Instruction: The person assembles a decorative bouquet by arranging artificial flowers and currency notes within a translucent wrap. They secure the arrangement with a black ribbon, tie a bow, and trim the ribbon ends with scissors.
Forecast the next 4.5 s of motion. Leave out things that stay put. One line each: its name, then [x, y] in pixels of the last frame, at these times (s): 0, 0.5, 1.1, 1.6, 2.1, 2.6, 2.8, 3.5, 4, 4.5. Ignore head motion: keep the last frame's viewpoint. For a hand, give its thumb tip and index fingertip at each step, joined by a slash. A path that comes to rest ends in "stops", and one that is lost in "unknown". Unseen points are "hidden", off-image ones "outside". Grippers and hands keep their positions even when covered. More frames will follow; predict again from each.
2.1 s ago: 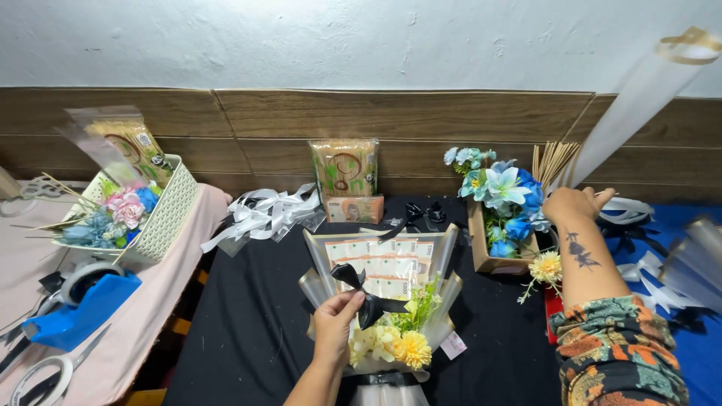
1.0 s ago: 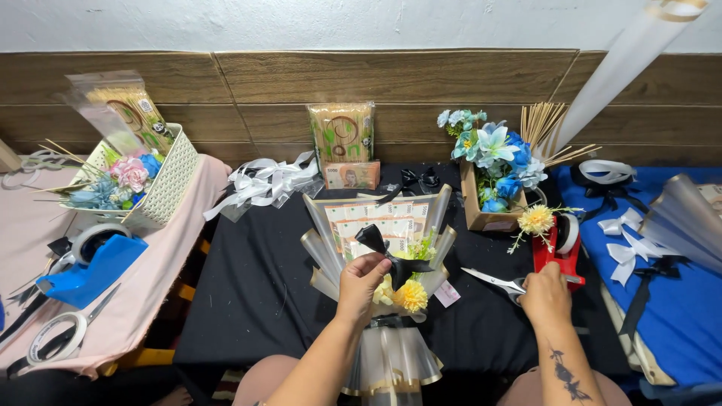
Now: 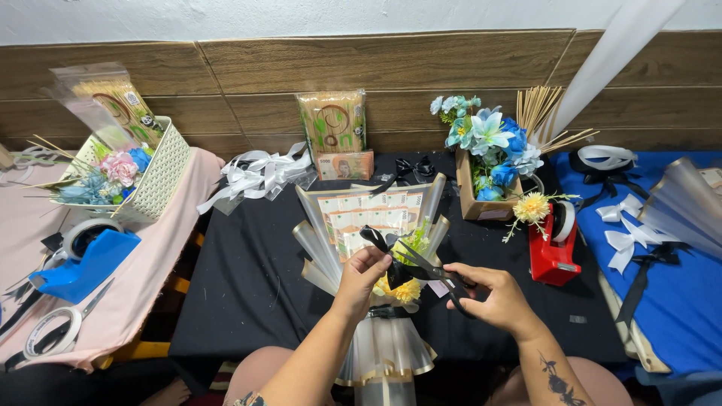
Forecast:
black ribbon bow: [389, 257] [390, 258] [391, 259] [391, 259] [390, 258] [390, 259] [390, 259] [374, 259] [389, 256] [423, 278]
black-handled scissors: [435, 273] [432, 276] [437, 280] [436, 281] [430, 281] [428, 279] [428, 279] [507, 267] [503, 270] [499, 279]
left hand: [390, 258]/[385, 263] [391, 259]/[389, 261] [392, 260]/[388, 261] [392, 260]/[389, 264] [391, 257]/[387, 260] [389, 258]/[388, 259] [390, 258]/[389, 259] [374, 252]/[375, 258] [395, 259]/[389, 252] [427, 292]/[422, 275]
right hand: [455, 304]/[445, 269] [451, 305]/[443, 270] [461, 304]/[442, 273] [461, 304]/[441, 275] [453, 304]/[434, 281] [451, 302]/[433, 284] [450, 302]/[433, 282] [512, 287]/[520, 269] [510, 287]/[507, 279] [429, 285]/[426, 269]

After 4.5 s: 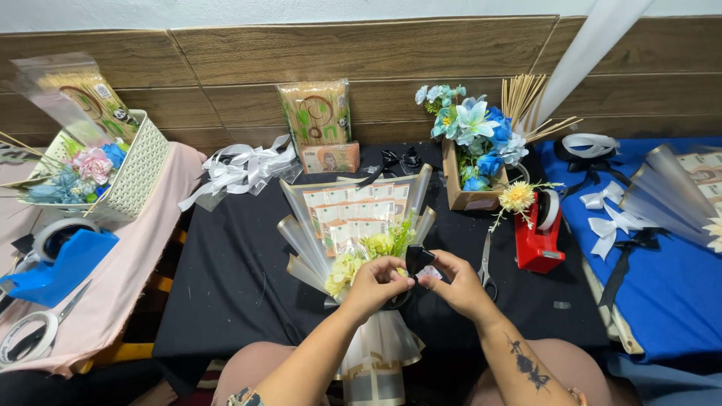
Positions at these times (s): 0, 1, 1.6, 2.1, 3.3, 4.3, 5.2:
left hand: [415, 285]/[410, 268] [413, 269]/[408, 270] [419, 291]/[409, 262] [409, 286]/[407, 261] [408, 284]/[405, 257] [406, 274]/[402, 254] [392, 249]/[397, 264]
right hand: [416, 278]/[413, 262] [417, 272]/[421, 276] [416, 272]/[423, 271] [404, 294]/[405, 261] [410, 295]/[413, 279] [412, 281]/[417, 280] [412, 270]/[425, 275]

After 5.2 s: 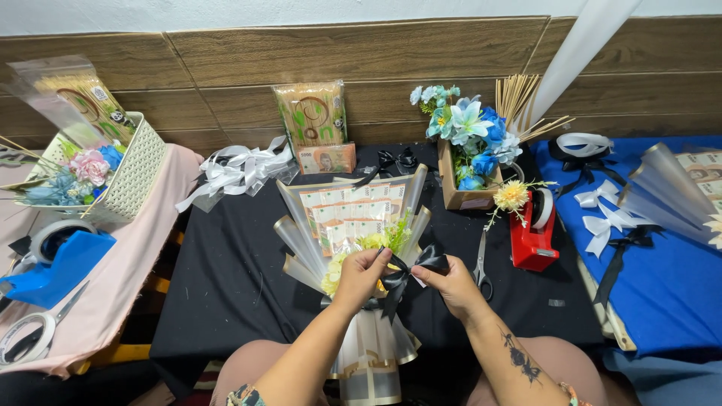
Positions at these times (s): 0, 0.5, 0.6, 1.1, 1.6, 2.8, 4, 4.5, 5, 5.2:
black ribbon bow: [408, 271] [413, 268] [411, 268] [398, 275] [412, 268] [343, 242] [355, 247] [369, 242] [359, 241] [366, 239]
thin white tape roll: [512, 174] [512, 174] [512, 174] [512, 174] [512, 174] hidden [429, 242] [408, 271] [406, 257] [407, 269]
left hand: [388, 248]/[393, 263] [414, 278]/[410, 261] [408, 272]/[406, 261] [405, 278]/[401, 288] [405, 272]/[407, 274] [335, 245]/[338, 239] [359, 256]/[366, 251] [386, 265]/[387, 249] [375, 252]/[372, 237] [382, 259]/[383, 239]
right hand: [408, 268]/[421, 274] [406, 264]/[420, 273] [409, 270]/[416, 270] [453, 260]/[442, 247] [557, 250]/[555, 251] [512, 176]/[520, 185] [452, 249]/[448, 236] [424, 268]/[414, 263] [426, 272]/[417, 265] [427, 276]/[416, 267]

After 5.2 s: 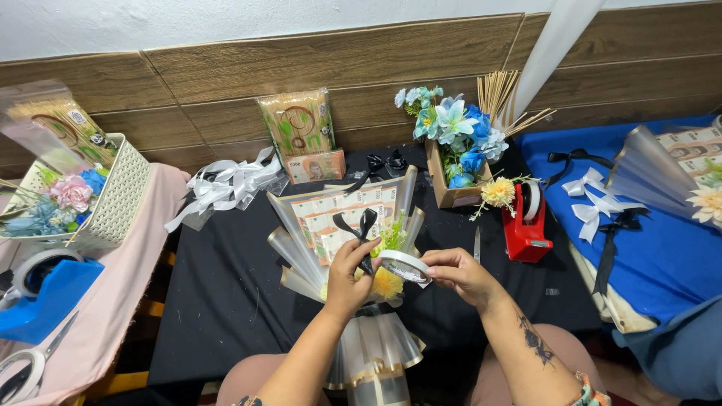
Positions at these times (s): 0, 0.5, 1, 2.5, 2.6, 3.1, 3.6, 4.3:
black ribbon bow: [361, 239] [360, 241] [370, 246] [346, 235] [359, 249] [382, 256] stops
thin white tape roll: [404, 266] [397, 261] [405, 267] [402, 262] [410, 282] [398, 258] stops
left hand: [379, 258]/[378, 238] [379, 255]/[383, 247] [385, 271]/[389, 249] [367, 255]/[367, 244] [382, 267]/[383, 254] [399, 281]/[399, 263] stops
right hand: [424, 271]/[412, 264] [424, 273]/[414, 270] [424, 271]/[419, 278] [417, 263]/[408, 262] [422, 262]/[416, 274] [398, 271]/[403, 255] [397, 271]/[409, 260] [397, 271]/[406, 264]

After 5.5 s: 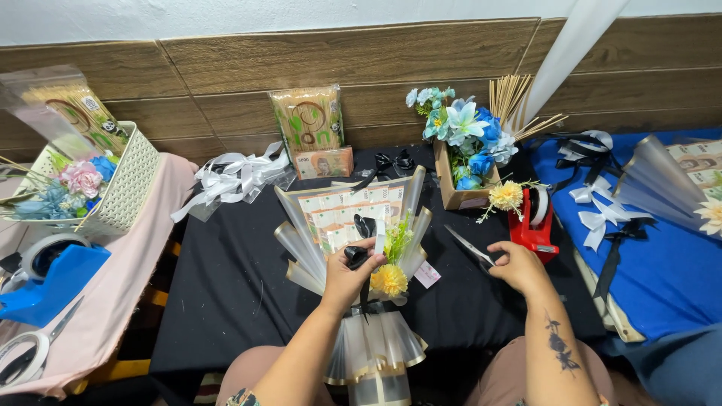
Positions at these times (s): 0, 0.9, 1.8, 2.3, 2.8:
black-handled scissors: [476, 251] [424, 261] [421, 263] [420, 263] [474, 250]
left hand: [384, 255]/[373, 238] [389, 261]/[379, 243] [386, 260]/[379, 245] [383, 258]/[377, 244] [391, 268]/[390, 254]
right hand: [492, 273]/[490, 251] [446, 282]/[433, 255] [443, 282]/[430, 259] [443, 279]/[429, 258] [469, 270]/[479, 259]

